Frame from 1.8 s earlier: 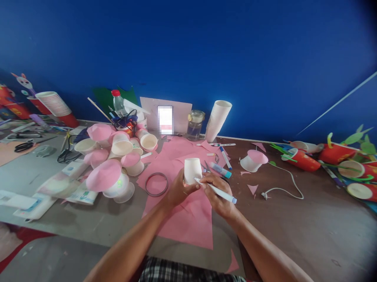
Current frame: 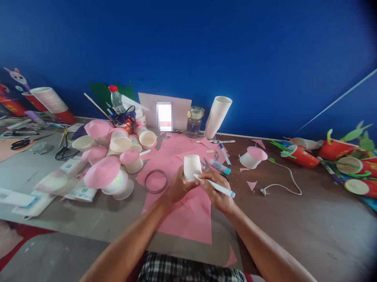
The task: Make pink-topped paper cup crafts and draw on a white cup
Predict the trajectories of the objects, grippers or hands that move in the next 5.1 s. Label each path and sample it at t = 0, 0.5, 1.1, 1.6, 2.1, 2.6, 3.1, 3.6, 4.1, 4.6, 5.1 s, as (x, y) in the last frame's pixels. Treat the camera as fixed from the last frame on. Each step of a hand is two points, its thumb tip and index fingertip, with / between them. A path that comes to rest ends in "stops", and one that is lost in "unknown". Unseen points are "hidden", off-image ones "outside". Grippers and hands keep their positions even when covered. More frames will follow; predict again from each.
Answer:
white marker with blue end: (215, 185) (220, 182) (219, 182) (220, 183) (218, 179) (222, 180) (216, 180) (214, 179) (221, 179) (218, 181) (218, 181)
right hand: (203, 179)/(199, 180) (208, 176)/(204, 176) (208, 176)/(203, 176) (207, 177)/(204, 177) (210, 174)/(205, 166) (214, 174)/(207, 169) (205, 174)/(206, 163) (204, 177)/(204, 165) (213, 176)/(207, 163) (211, 175)/(205, 173) (209, 177)/(205, 177)

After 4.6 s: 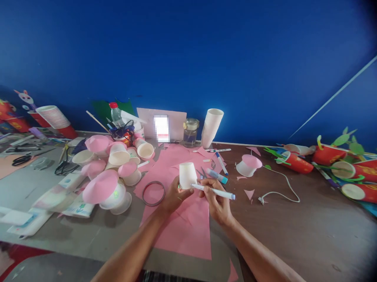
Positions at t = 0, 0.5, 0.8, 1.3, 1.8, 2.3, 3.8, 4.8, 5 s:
white marker with blue end: (214, 191) (213, 191) (213, 191) (213, 192) (206, 199) (203, 198) (204, 198) (206, 195) (206, 195)
left hand: (195, 187)/(190, 181) (197, 187)/(190, 179) (195, 188)/(189, 179) (197, 187)/(191, 179) (192, 186)/(183, 174) (189, 187)/(181, 173) stops
right hand: (206, 185)/(201, 183) (204, 187)/(201, 187) (204, 187)/(201, 187) (203, 188)/(201, 189) (196, 195)/(192, 191) (193, 196)/(188, 191) (195, 194)/(191, 193) (197, 191)/(193, 190) (197, 192)/(194, 192)

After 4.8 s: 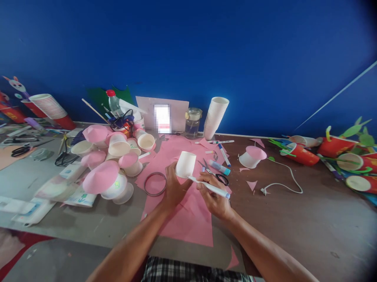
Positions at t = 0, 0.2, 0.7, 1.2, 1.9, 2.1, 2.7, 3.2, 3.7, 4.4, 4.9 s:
white marker with blue end: (210, 186) (209, 186) (214, 183) (222, 177) (216, 182) (216, 182) (213, 183) (211, 184) (211, 184) (212, 184) (216, 181)
left hand: (192, 177)/(182, 163) (192, 178)/(182, 163) (192, 177)/(181, 163) (193, 174)/(186, 164) (193, 174)/(190, 166) (192, 174)/(191, 167) (184, 168)/(189, 168) (185, 167)/(189, 166) (184, 169)/(187, 163) (185, 167)/(187, 170) (184, 166)/(187, 169)
right hand: (200, 183)/(196, 182) (200, 183)/(196, 183) (203, 180)/(200, 179) (216, 173)/(207, 168) (211, 178)/(206, 172) (208, 178)/(204, 176) (205, 181)/(201, 178) (203, 182)/(199, 179) (203, 181)/(199, 179) (205, 180)/(200, 179) (208, 178)/(203, 177)

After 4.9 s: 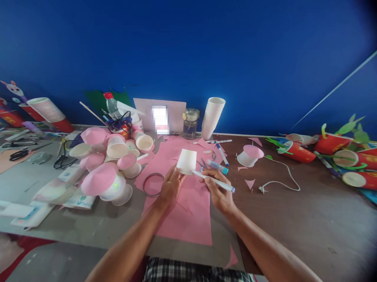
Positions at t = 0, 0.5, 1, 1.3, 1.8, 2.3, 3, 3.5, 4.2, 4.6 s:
left hand: (182, 167)/(185, 169) (180, 167)/(183, 169) (181, 167)/(184, 168) (180, 167)/(184, 169) (178, 167)/(181, 169) (179, 166)/(181, 168) (178, 165)/(182, 162) (179, 164)/(184, 160) (188, 171)/(190, 162) (188, 172)/(192, 164)
right hand: (206, 177)/(201, 177) (205, 178)/(200, 178) (206, 177)/(202, 175) (207, 177)/(202, 175) (205, 178)/(200, 178) (205, 179)/(200, 179) (207, 177)/(202, 178) (213, 174)/(207, 172) (209, 179)/(201, 173) (210, 177)/(203, 171)

